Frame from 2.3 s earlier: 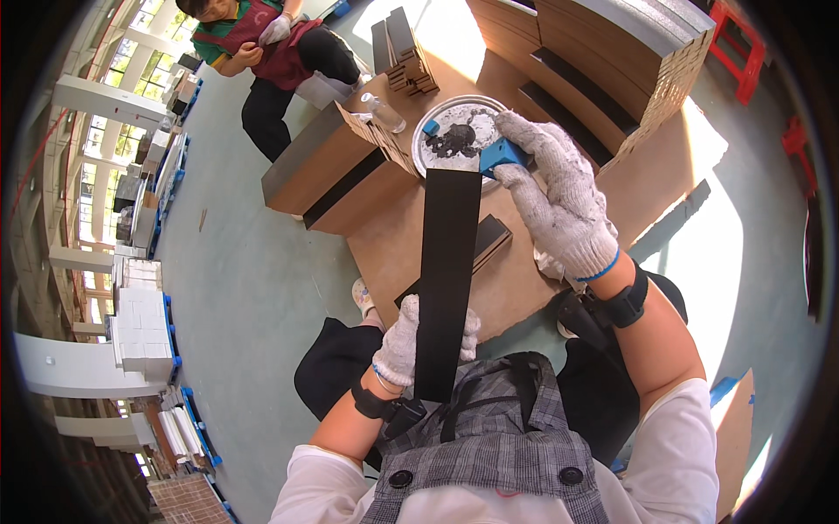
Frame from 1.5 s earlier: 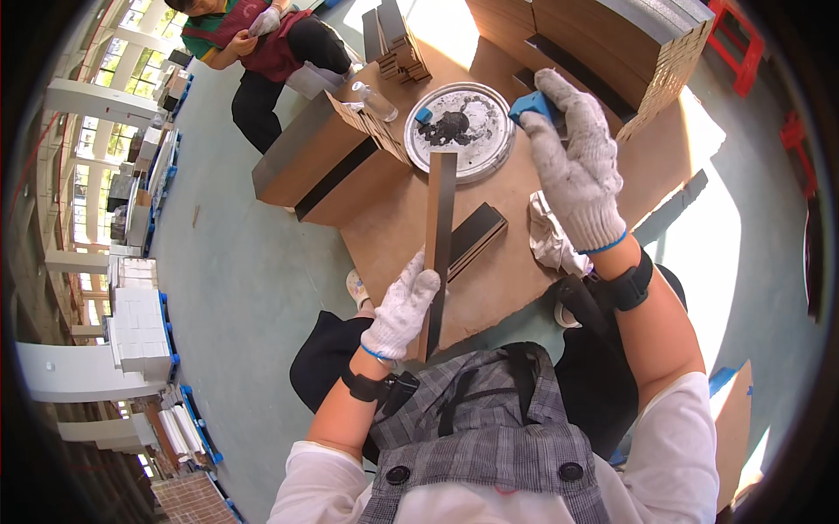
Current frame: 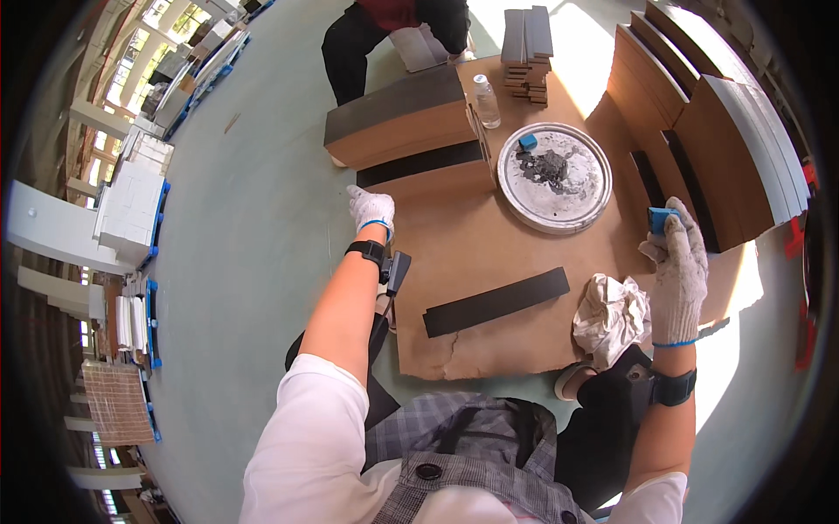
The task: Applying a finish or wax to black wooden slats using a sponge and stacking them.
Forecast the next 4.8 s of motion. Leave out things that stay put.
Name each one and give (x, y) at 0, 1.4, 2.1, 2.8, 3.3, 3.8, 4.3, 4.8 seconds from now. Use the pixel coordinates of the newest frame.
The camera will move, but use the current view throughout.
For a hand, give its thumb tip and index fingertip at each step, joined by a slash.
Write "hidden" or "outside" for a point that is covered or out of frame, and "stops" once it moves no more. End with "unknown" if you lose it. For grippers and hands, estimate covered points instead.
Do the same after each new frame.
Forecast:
blue sponge: (662, 220) (645, 214) (651, 253) (650, 285) (663, 289) (657, 301) (647, 317) (649, 309)
black wooden slat: (419, 162) (448, 185) (509, 336) (532, 373) (531, 376) (544, 387) stops
left hand: (379, 201)/(349, 189) (446, 193)/(458, 186) (475, 320)/(525, 328) (496, 367)/(537, 365) (493, 371)/(536, 369) (511, 384)/(529, 399) (518, 396)/(527, 410) (515, 396)/(530, 408)
right hand: (676, 220)/(670, 203) (661, 212)/(654, 198) (668, 262)/(660, 228) (651, 299)/(672, 256) (656, 306)/(685, 266) (655, 314)/(683, 272) (640, 333)/(669, 293) (643, 325)/(671, 288)

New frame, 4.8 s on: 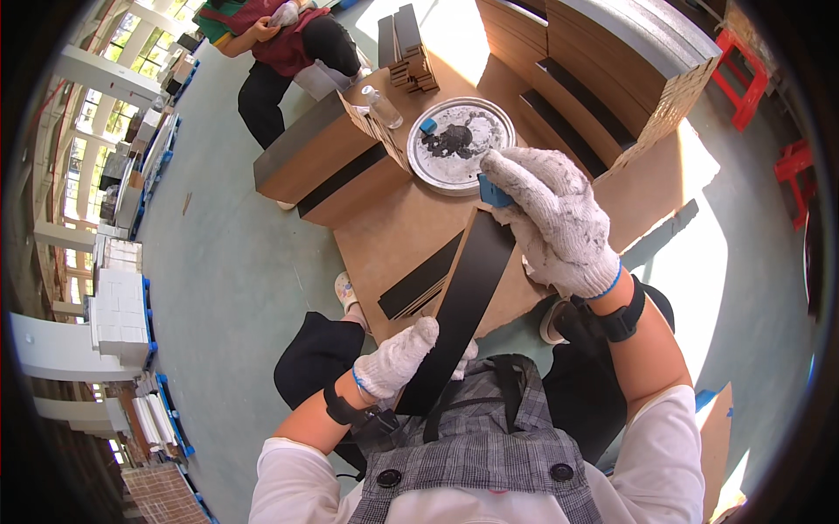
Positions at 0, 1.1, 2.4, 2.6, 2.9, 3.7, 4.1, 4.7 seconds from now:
blue sponge: (494, 191) (513, 167) (534, 149) (530, 148) (520, 152) (503, 145) (498, 147) (507, 136)
black wooden slat: (459, 309) (388, 260) (437, 264) stops
black wooden slat: (342, 178) (342, 178) (342, 178) (342, 178) (342, 178) (342, 178) (342, 175) (381, 193)
left hand: (429, 322)/(472, 341) (349, 229)/(391, 217) (453, 278)/(429, 245) (454, 278)/(429, 245) (427, 251)/(392, 224) (322, 212)/(296, 215) (357, 197)/(336, 174) (391, 242)/(371, 202)
right hand: (510, 211)/(495, 161) (517, 180)/(515, 137) (540, 158)/(538, 121) (539, 156)/(535, 118) (530, 160)/(525, 121) (512, 158)/(504, 121) (506, 160)/(499, 123) (514, 143)/(516, 108)

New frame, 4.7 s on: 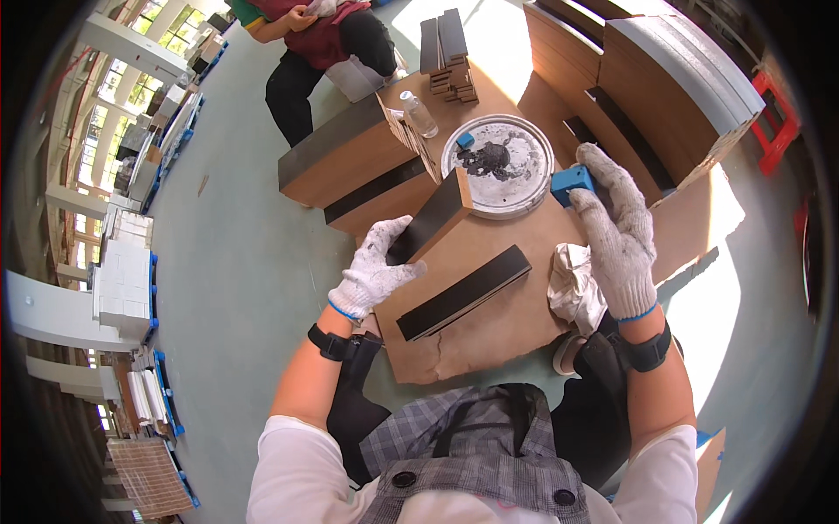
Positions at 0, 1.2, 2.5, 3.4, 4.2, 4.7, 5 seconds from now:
blue sponge: (570, 183) (640, 198) (623, 202) (593, 201) (552, 191) stops
black wooden slat: (427, 223) (498, 327) (469, 290) (462, 295) stops
left hand: (424, 268)/(406, 221) (430, 258)/(471, 261) (467, 305)/(449, 270) (377, 239)/(344, 228) (354, 224)/(325, 223) (346, 218)/(326, 219) (346, 222)/(324, 221)
right hand: (578, 193)/(584, 154) (662, 204)/(639, 189) (652, 206)/(629, 192) (615, 195)/(592, 190) (571, 181)/(552, 181) stops

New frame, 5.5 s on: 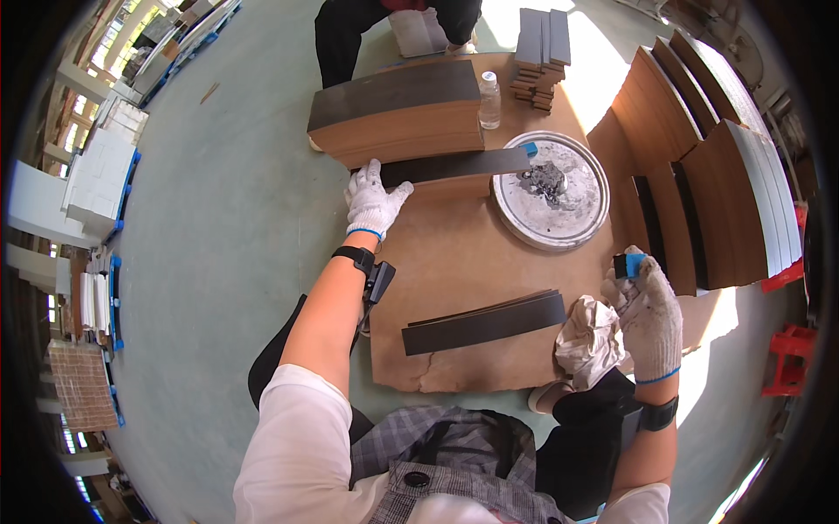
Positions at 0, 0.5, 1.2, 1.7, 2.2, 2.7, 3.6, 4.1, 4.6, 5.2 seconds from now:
blue sponge: (628, 266) (629, 265) (643, 326) (634, 412) (739, 307) (743, 318) (741, 329) (735, 315) (711, 312) (705, 319)
black wooden slat: (446, 166) (448, 173) (620, 349) (664, 411) (648, 434) (624, 382) (616, 402) (584, 414) (551, 382) (528, 299)
left hand: (404, 187)/(372, 161) (400, 205)/(382, 171) (565, 374)/(565, 321) (584, 437)/(598, 387) (477, 484)/(483, 439) (516, 444)/(507, 400) (554, 435)/(590, 378) (562, 403)/(584, 402) (522, 349)/(569, 352) (504, 335)/(499, 288)
right hand: (652, 268)/(632, 253) (652, 267)/(635, 253) (676, 335)/(660, 298) (675, 405)/(671, 359) (749, 321)/(740, 301) (754, 330)/(739, 309) (756, 337)/(733, 328) (748, 324)/(730, 309) (727, 325)/(713, 305) (724, 328)/(702, 313)

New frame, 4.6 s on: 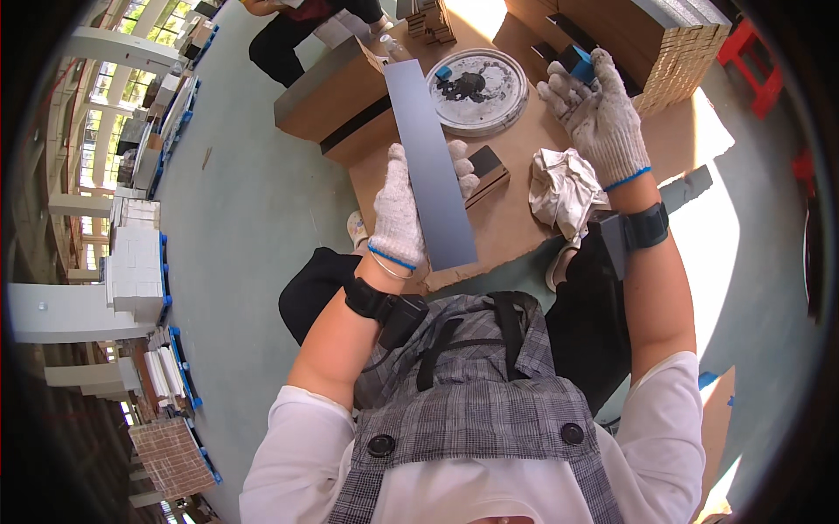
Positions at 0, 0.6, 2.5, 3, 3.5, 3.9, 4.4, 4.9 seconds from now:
blue sponge: (577, 63) (575, 70) (520, 60) (518, 59) (521, 59) (543, 62) (566, 61) (558, 60)
black wooden slat: (430, 164) (430, 144) (440, 194) (440, 194) (440, 194) (440, 194) (440, 194) hidden
black wooden slat: (357, 122) (357, 122) (366, 118) (365, 122) (361, 114) (378, 130) (393, 129) (439, 179)
left hand: (392, 148)/(448, 146) (431, 180)/(414, 151) (355, 147)/(329, 141) (369, 145)/(355, 125) (349, 119)/(385, 118) (358, 128)/(402, 128) (374, 125)/(407, 132) (442, 206)/(420, 177)
right hand: (601, 60)/(579, 58) (597, 62)/(575, 71) (536, 43)/(514, 58) (534, 43)/(512, 58) (537, 44)/(520, 55) (563, 49)/(544, 55) (585, 52)/(567, 52) (578, 49)/(560, 57)

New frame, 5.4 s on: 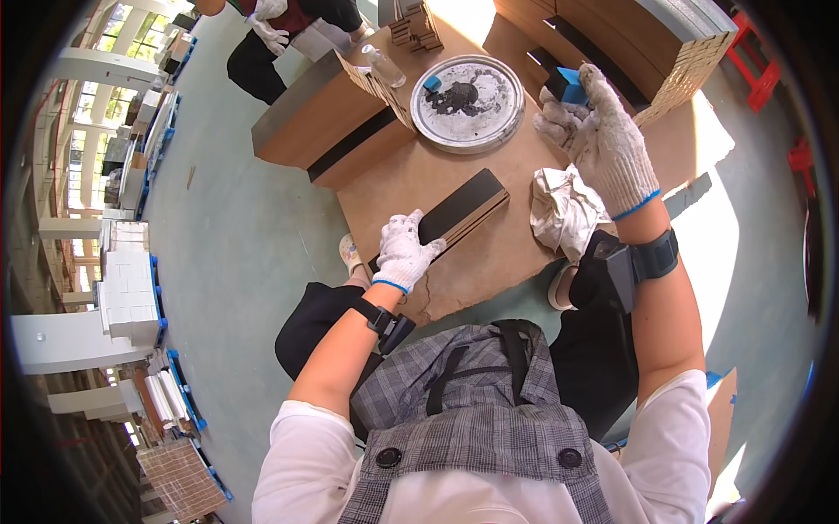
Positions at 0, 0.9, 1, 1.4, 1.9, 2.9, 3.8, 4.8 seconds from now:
blue sponge: (566, 85) (557, 89) (555, 88) (531, 82) (518, 84) (541, 79) (574, 82) (550, 89)
black wooden slat: (351, 143) (351, 143) (351, 143) (351, 143) (353, 143) (362, 164) (437, 216) (438, 219)
left hand: (440, 245)/(416, 213) (352, 197)/(336, 187) (334, 202)/(322, 193) (324, 182)/(306, 179) (366, 164)/(340, 146) (335, 163)/(384, 169) (430, 244)/(410, 204) (440, 259)/(407, 207)
right hand: (590, 75)/(566, 78) (578, 76)/(558, 75) (574, 75)/(555, 74) (546, 65)/(529, 78) (536, 66)/(511, 80) (561, 65)/(543, 71) (601, 74)/(578, 70) (571, 75)/(551, 79)

